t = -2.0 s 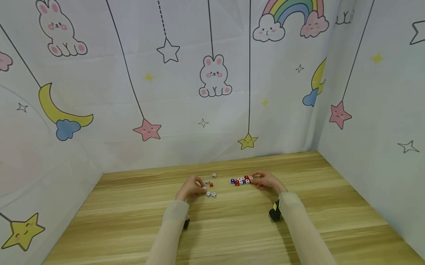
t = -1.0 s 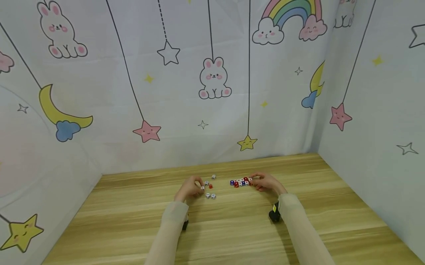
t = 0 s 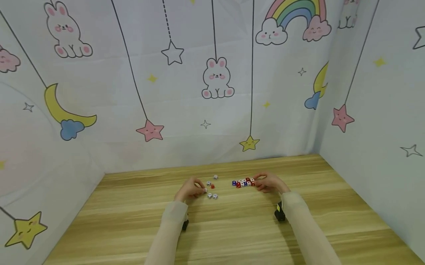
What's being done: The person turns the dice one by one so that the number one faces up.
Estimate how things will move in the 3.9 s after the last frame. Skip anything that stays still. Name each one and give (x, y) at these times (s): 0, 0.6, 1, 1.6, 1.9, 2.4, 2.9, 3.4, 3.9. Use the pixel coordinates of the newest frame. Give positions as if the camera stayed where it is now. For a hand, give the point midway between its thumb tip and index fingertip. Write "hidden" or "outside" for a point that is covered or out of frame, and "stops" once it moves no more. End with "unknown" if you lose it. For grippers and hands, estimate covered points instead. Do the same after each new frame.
white die: (205, 191) (205, 190) (212, 185) (230, 187) (234, 186) stops
left hand: (202, 188) (203, 190) (210, 186) (226, 187) (228, 186) (229, 184) (211, 176) (206, 181) (204, 185)

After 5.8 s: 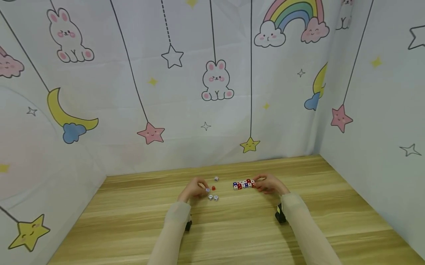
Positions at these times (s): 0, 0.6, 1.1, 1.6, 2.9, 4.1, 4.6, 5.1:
white die: (207, 190) (206, 191) (206, 191) (207, 190) (207, 191) (227, 186) (230, 186) (231, 185)
left hand: (205, 189) (204, 188) (205, 191) (206, 191) (206, 190) (223, 187) (224, 186) (226, 189)

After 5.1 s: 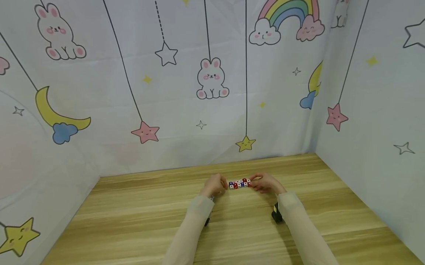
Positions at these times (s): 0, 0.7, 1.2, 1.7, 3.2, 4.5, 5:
white die: (212, 178) (212, 178) (212, 180) (205, 187) (201, 191) (200, 193) (208, 186)
left hand: (222, 189) (210, 172) (211, 177) (202, 185) (198, 190) (199, 193) (206, 187)

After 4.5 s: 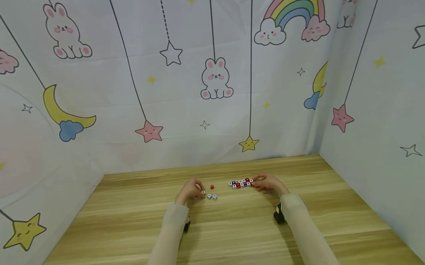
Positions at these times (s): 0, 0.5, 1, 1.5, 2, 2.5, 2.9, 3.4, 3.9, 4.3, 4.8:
white die: (203, 192) (211, 186) (226, 188) (228, 188) stops
left hand: (202, 192) (209, 187) (223, 189) (222, 186) (224, 186) (209, 180) (200, 184) (208, 186) (209, 187) (204, 189) (203, 190)

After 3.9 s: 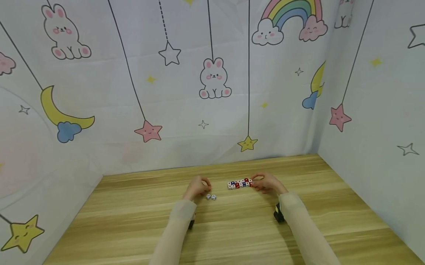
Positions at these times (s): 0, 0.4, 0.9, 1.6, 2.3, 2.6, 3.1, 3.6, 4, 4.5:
left hand: (208, 186) (203, 188) stops

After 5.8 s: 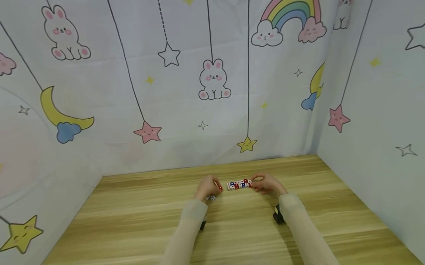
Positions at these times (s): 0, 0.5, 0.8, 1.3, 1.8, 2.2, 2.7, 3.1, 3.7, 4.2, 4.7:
left hand: (217, 190) (218, 188) (217, 188) (218, 189) (219, 188) (218, 186) (201, 187) (201, 195) (204, 197) (202, 194) (201, 194)

